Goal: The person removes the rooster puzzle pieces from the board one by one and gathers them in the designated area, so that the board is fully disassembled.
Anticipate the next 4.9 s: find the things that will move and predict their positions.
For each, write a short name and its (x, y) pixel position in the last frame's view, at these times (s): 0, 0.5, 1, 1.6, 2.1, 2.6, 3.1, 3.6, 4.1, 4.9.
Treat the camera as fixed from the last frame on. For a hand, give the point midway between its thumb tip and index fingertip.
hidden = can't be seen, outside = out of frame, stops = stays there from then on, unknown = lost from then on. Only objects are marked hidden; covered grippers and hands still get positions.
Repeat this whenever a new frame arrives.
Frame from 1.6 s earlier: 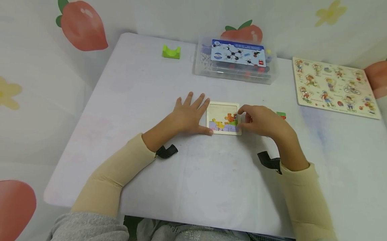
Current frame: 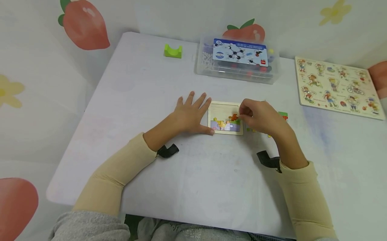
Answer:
orange and green puzzle piece: (234, 117) (232, 118) (229, 120) (242, 120) (257, 125) (271, 126) (284, 130) (286, 131) (284, 132) (282, 133)
right hand: (240, 117) (233, 118) (231, 119) (245, 119) (259, 123) (275, 124) (288, 128) (287, 128) (284, 129) (283, 130)

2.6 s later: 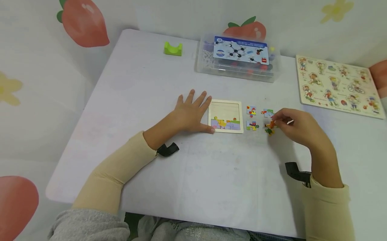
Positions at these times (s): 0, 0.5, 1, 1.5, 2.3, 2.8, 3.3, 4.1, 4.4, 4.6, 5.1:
orange and green puzzle piece: (272, 125) (285, 129) (286, 130) (284, 131) (282, 131) (282, 131) (282, 131) (273, 129) (277, 134) (277, 134) (280, 134)
right hand: (276, 123) (289, 127) (288, 126) (285, 128) (283, 129) (283, 129) (284, 129) (274, 129) (279, 135) (279, 135) (289, 135)

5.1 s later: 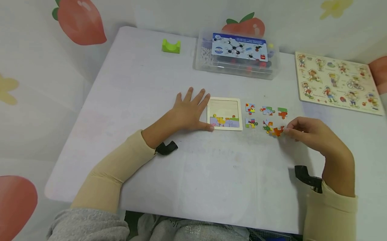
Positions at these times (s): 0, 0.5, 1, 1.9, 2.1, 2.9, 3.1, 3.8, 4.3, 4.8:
orange and green puzzle piece: (279, 131) (288, 128) stops
lavender corner puzzle piece with yellow tab: (213, 121) (213, 121) (213, 121) (213, 121) (213, 120) (214, 121) (215, 120) (221, 119) (234, 123) (249, 130)
right hand: (288, 132) (295, 131) (293, 128) (218, 121) (216, 122) (218, 120) (218, 119) (225, 118) (240, 122) (254, 130)

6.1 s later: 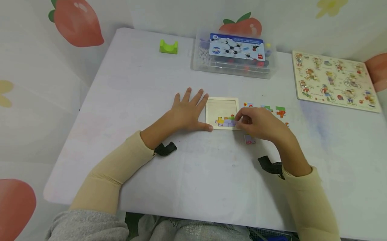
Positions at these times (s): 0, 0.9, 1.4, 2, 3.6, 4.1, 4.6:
yellow and lavender puzzle piece: (221, 122) (221, 121) (225, 124) (240, 127) (267, 138) stops
right hand: (236, 125) (227, 122) (231, 122) (247, 126) (272, 136) (271, 133) (247, 126)

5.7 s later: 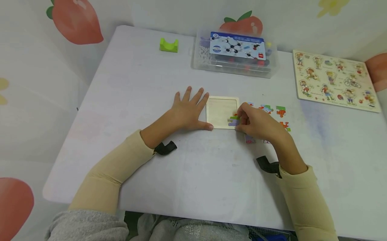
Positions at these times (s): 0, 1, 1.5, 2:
lavender and green corner puzzle piece: (234, 120) (239, 124) (260, 130) (283, 134)
right hand: (237, 123) (245, 124) (266, 129) (290, 132)

